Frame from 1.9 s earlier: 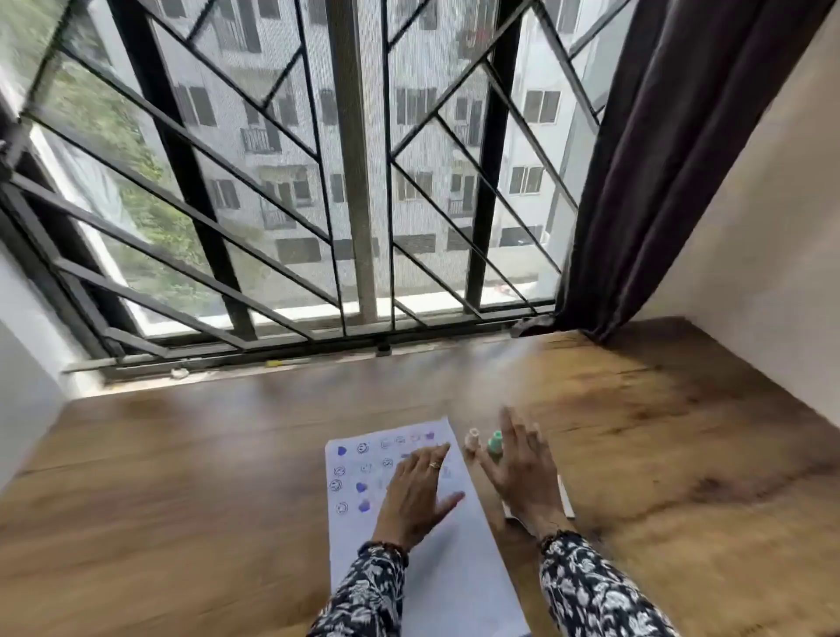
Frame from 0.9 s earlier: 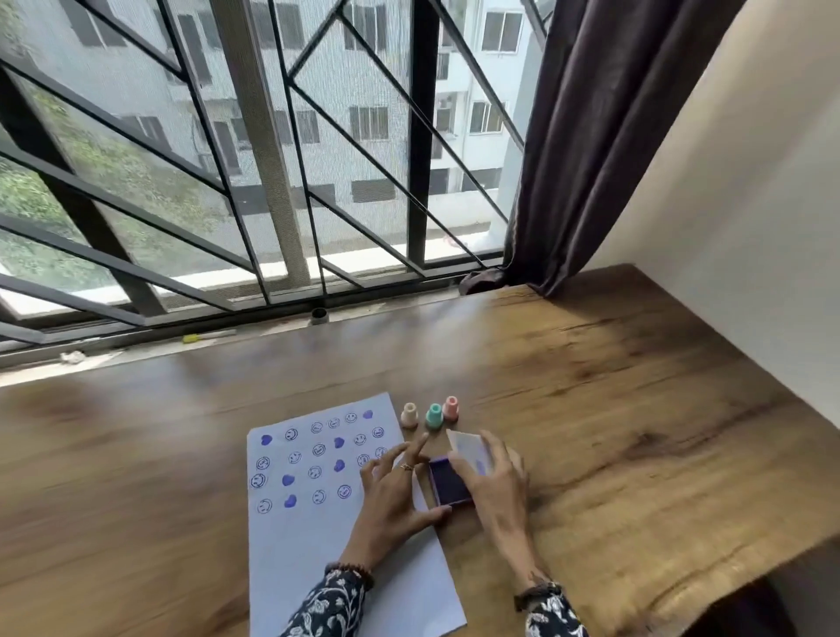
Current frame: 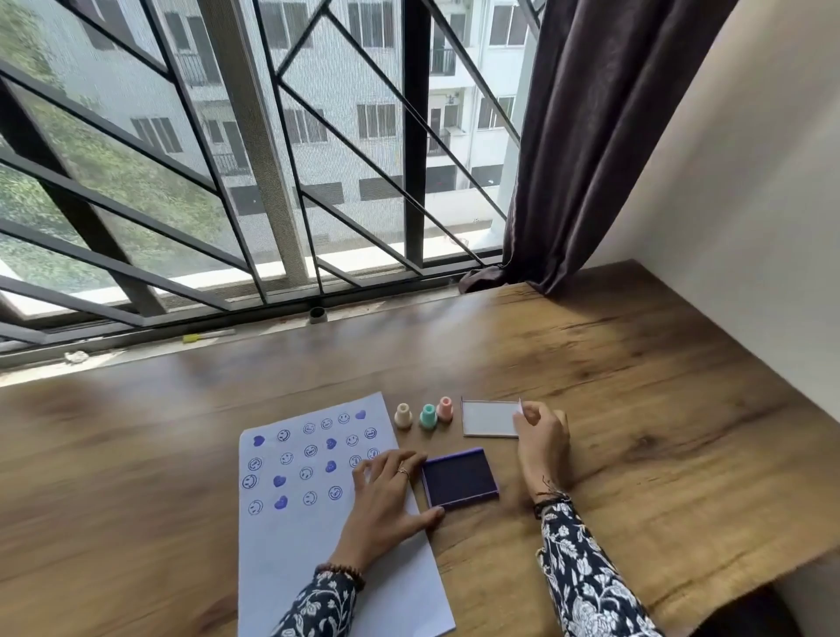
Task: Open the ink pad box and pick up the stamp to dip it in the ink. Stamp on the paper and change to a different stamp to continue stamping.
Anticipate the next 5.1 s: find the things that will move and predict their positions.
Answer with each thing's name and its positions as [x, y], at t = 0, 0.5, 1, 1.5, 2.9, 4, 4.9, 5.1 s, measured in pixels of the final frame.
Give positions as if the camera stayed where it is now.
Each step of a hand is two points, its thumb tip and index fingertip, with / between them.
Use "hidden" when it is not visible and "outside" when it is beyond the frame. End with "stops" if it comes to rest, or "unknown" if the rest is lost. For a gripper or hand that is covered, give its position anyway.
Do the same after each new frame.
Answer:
teal stamp: [428, 416] [427, 415] [476, 457] [447, 468] [437, 466] [380, 476] [430, 456] [448, 466]
teal stamp cap with yellow smiley: hidden hidden [476, 450] hidden hidden hidden [423, 447] [438, 467]
left hand: [444, 504]/[426, 447] [447, 505]/[426, 448] [445, 506]/[424, 452] [445, 507]/[424, 454] [402, 516]/[366, 448] [368, 529]/[329, 470] [370, 528]/[333, 468] [408, 519]/[383, 461]
right hand: [519, 414]/[520, 410] [420, 411]/[425, 405] [484, 459]/[465, 452] [447, 458]/[442, 446] [436, 465]/[434, 460] [378, 474]/[370, 463] [436, 454]/[425, 448] [452, 459]/[444, 452]

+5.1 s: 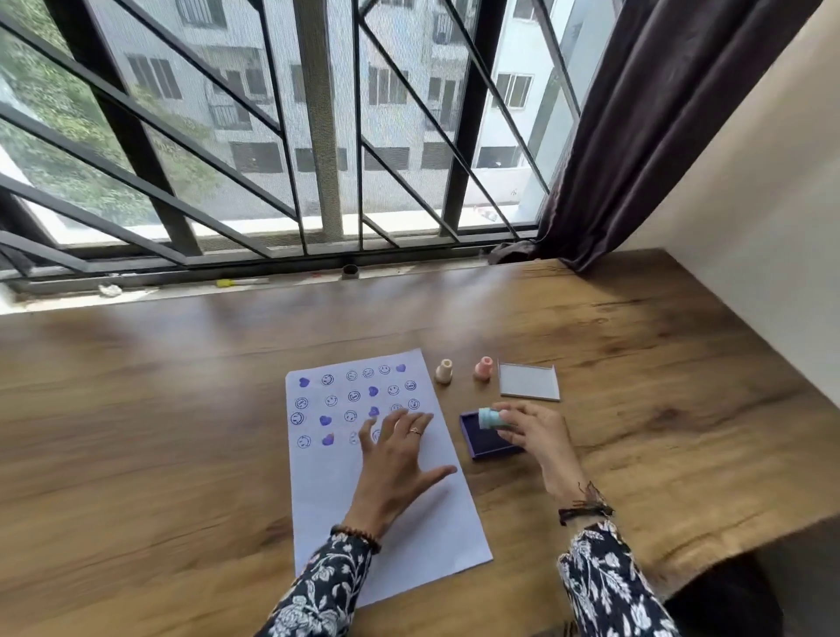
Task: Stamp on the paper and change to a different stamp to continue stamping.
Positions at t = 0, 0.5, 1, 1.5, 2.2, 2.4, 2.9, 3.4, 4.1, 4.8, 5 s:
teal stamp: [492, 419] [494, 429] [513, 421] [492, 423] [481, 428] [481, 428] [476, 431] [420, 408] [417, 426] [498, 405] [507, 401]
teal stamp cap with yellow smiley: [482, 419] [483, 425] [462, 396] stops
left hand: [455, 463]/[430, 409] [489, 435]/[489, 415] [461, 393]/[461, 396] [486, 460]/[462, 408] [483, 452]/[463, 410] [483, 451]/[462, 410] [436, 460]/[402, 401] [431, 459]/[396, 404] [429, 458]/[397, 412] [430, 447]/[401, 406] [437, 412]/[440, 390]
right hand: [499, 411]/[491, 404] [500, 420]/[489, 420] [518, 414]/[509, 414] [493, 418]/[492, 406] [479, 423]/[477, 417] [476, 423]/[475, 413] [470, 434]/[474, 419] [417, 405]/[419, 393] [413, 427]/[414, 415] [505, 407]/[496, 403] [513, 401]/[507, 398]

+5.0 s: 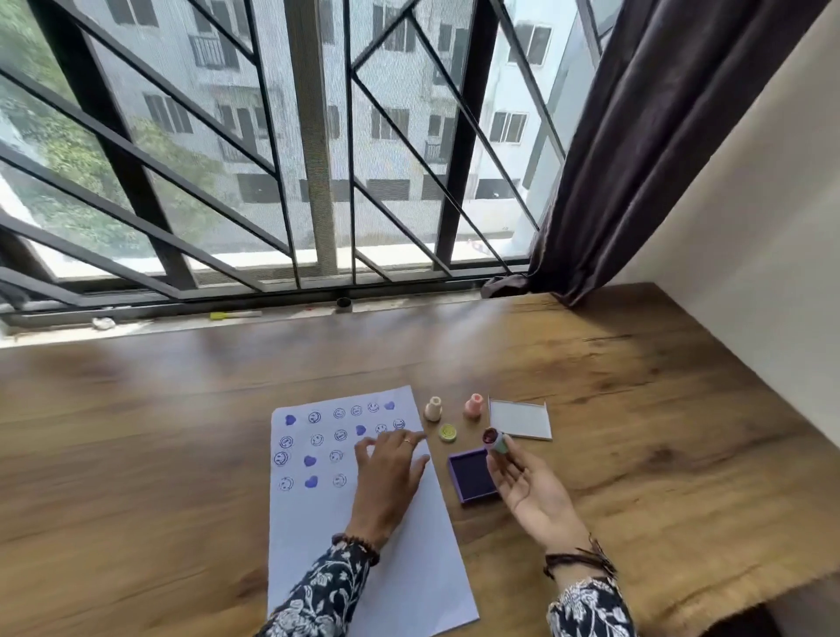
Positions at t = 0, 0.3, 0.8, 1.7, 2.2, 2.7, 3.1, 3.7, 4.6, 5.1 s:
teal stamp: [495, 441] [496, 438] [475, 423] [463, 418] [457, 417] stops
cream stamp: [433, 408] [433, 408] [433, 408] [434, 407] [434, 413] [451, 438] [475, 451] [487, 461] [470, 468] [471, 466]
cream stamp cap: hidden hidden hidden hidden hidden hidden [462, 450] [450, 472] [448, 481] hidden
left hand: [425, 451]/[428, 428] [449, 429]/[459, 423] [458, 425]/[467, 418] [440, 426]/[433, 412] [435, 407]/[432, 401] [458, 444]/[456, 424] [467, 464]/[468, 437] [460, 482]/[454, 436] [459, 491]/[440, 432] [435, 485]/[426, 438]
right hand: [502, 441]/[495, 438] [504, 437]/[498, 434] [479, 429]/[480, 410] [463, 414]/[458, 398] [448, 411]/[457, 394] [455, 424]/[451, 421] [483, 439]/[469, 453] [487, 463]/[482, 458] [470, 454]/[472, 455] [470, 454]/[473, 453]

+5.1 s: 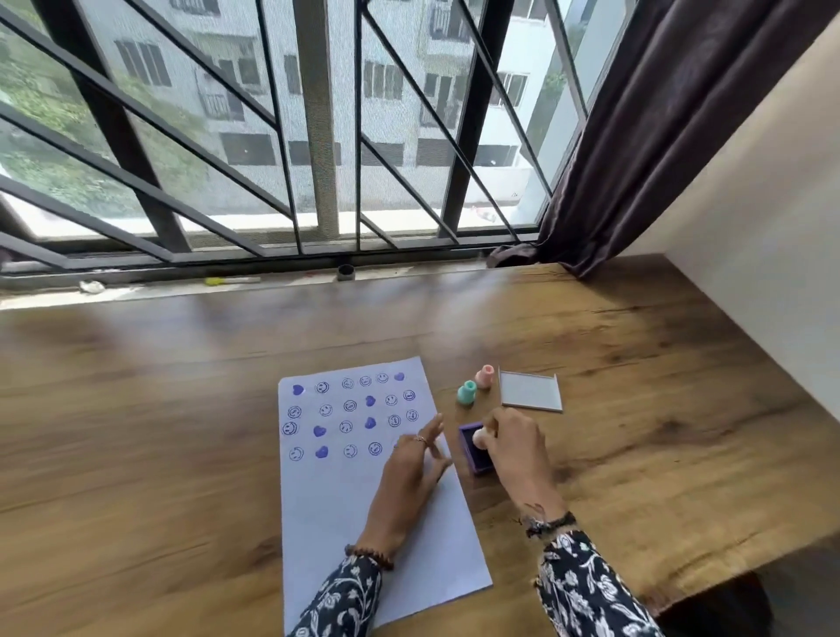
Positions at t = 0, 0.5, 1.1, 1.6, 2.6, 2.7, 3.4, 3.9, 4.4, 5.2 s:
cream stamp: [482, 437] [375, 458] [316, 482] [272, 475] [279, 507] [276, 510] [327, 458] [436, 381] [440, 370] [440, 369]
pink stamp: [486, 377] [486, 377] [486, 377] [486, 377] [486, 377] [486, 377] [486, 377] [485, 376] [484, 375] [478, 399]
cream stamp cap: hidden hidden hidden hidden [249, 520] [257, 518] [319, 460] hidden hidden hidden
left hand: [448, 456]/[439, 409] [305, 524]/[310, 488] [303, 552]/[304, 520] [289, 544]/[290, 530] [274, 534]/[229, 501] [276, 534]/[242, 501] [338, 476]/[310, 427] [439, 381]/[437, 361] [445, 382]/[438, 351] [476, 408]/[473, 378]
right hand: [483, 425]/[486, 425] [373, 454]/[373, 457] [313, 482]/[317, 480] [274, 463]/[280, 470] [286, 507]/[282, 492] [283, 512]/[278, 495] [338, 451]/[332, 451] [439, 377]/[434, 367] [479, 369]/[474, 361] [487, 386]/[468, 392]

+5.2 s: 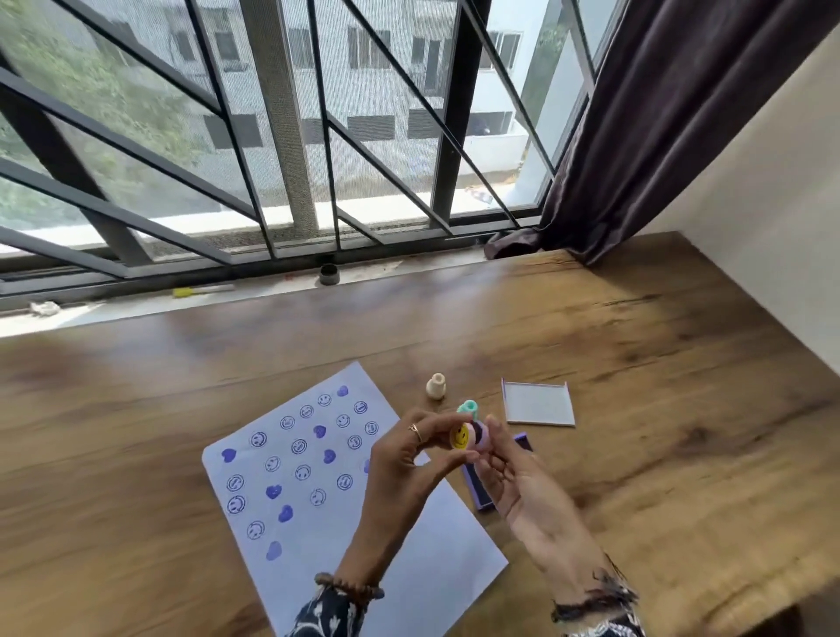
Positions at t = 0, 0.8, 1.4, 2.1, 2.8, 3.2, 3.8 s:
pink stamp: [479, 436] [494, 460] [493, 466] [335, 537] [313, 527] [316, 526] [347, 532]
pink stamp cap with yellow smiley: [461, 436] [465, 503] [465, 503] [233, 567] [225, 571] [230, 567] [295, 549]
left hand: [477, 452]/[472, 415] [477, 513]/[475, 490] [480, 517]/[476, 487] [251, 571]/[243, 538] [241, 573]/[241, 535] [249, 574]/[241, 537] [297, 559]/[304, 532]
right hand: [489, 423]/[467, 430] [495, 441]/[499, 445] [489, 457]/[494, 458] [323, 535]/[327, 531] [295, 528]/[297, 527] [294, 534]/[300, 526] [337, 542]/[339, 517]

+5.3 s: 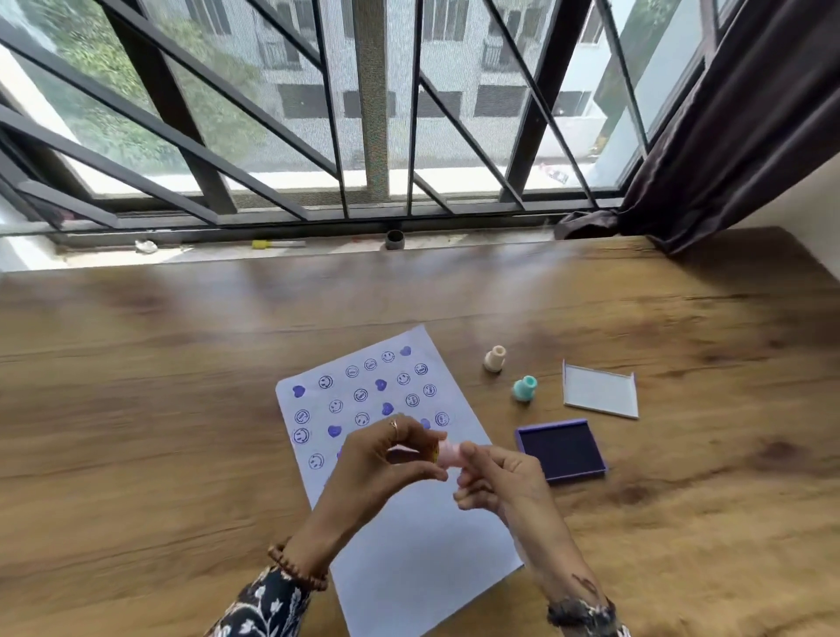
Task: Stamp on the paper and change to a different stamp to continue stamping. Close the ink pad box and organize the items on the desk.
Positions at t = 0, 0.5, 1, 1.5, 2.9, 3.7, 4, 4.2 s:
white ink pad lid: [600, 391] [600, 391] [600, 391] [589, 389] [561, 463] [555, 460] [555, 452] [557, 452]
pink stamp: [450, 454] [534, 358] [527, 354] stops
left hand: [442, 475]/[435, 457] [491, 387]/[479, 353] [489, 385]/[472, 342] [544, 463]/[527, 417] [555, 486]/[534, 395] [546, 477]/[504, 386] [534, 479]/[507, 398] [533, 478]/[523, 416]
right hand: [459, 443]/[442, 460] [530, 352]/[538, 343] [533, 343]/[539, 329] [558, 386]/[622, 376] [529, 479]/[598, 446] [519, 475]/[594, 436] [514, 463]/[606, 421] [520, 465]/[609, 427]

